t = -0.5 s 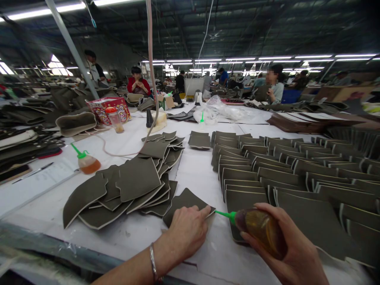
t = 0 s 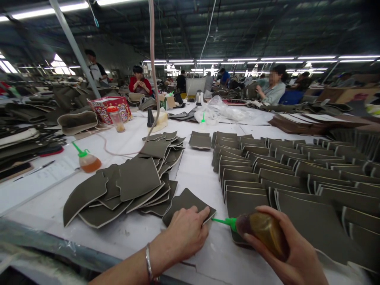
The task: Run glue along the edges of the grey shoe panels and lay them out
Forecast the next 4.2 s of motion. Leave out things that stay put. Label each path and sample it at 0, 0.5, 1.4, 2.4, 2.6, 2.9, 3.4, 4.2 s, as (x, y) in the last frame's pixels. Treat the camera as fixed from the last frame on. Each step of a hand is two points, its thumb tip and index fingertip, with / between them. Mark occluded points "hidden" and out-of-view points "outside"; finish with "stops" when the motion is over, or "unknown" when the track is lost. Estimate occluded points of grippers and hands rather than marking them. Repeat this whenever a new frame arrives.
glue bottle with green nozzle: (261, 232) (260, 231) (256, 258) (260, 253) (260, 249) (257, 255) (262, 242) (262, 245)
right hand: (252, 228)/(257, 211) (251, 228)/(256, 212) (250, 249)/(253, 230) (253, 249)/(258, 229) (254, 250)/(258, 229) (252, 250)/(256, 229) (255, 240)/(261, 221) (254, 241)/(259, 222)

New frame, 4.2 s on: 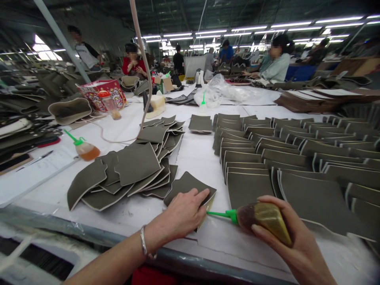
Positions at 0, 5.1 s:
grey shoe panel: (189, 194) (201, 123)
left hand: (204, 205)/(209, 192) (202, 226)/(205, 205)

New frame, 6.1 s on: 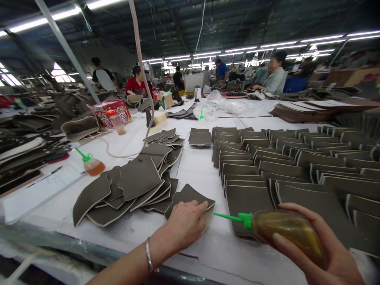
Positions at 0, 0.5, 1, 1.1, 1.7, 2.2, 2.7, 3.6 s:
glue bottle with green nozzle: (280, 230) (254, 216) (255, 214) (255, 217) (255, 217) (253, 233) (252, 244) (254, 234)

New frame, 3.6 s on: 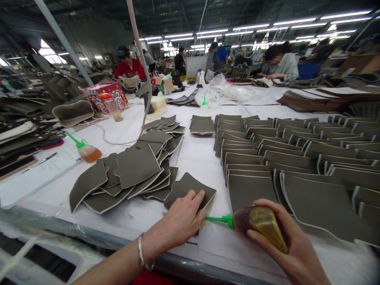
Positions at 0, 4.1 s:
grey shoe panel: (189, 196) (201, 127)
left hand: (203, 208)/(205, 193) (192, 128)/(188, 125)

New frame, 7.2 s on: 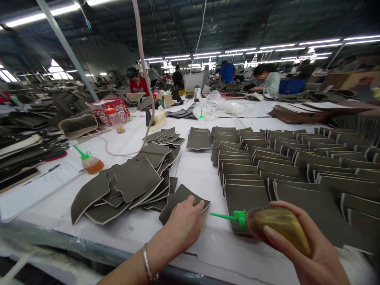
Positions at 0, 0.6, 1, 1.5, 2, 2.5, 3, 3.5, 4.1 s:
glue bottle with green nozzle: (275, 227) (246, 216) (249, 217) (251, 217) (246, 234) (246, 240) (248, 235) (252, 225) (251, 216)
right hand: (264, 223)/(270, 205) (237, 215)/(243, 199) (239, 212)/(246, 197) (240, 218)/(246, 204) (238, 227)/(243, 212) (240, 234)/(243, 216) (242, 234)/(245, 217) (244, 224)/(251, 208) (244, 213)/(253, 200)

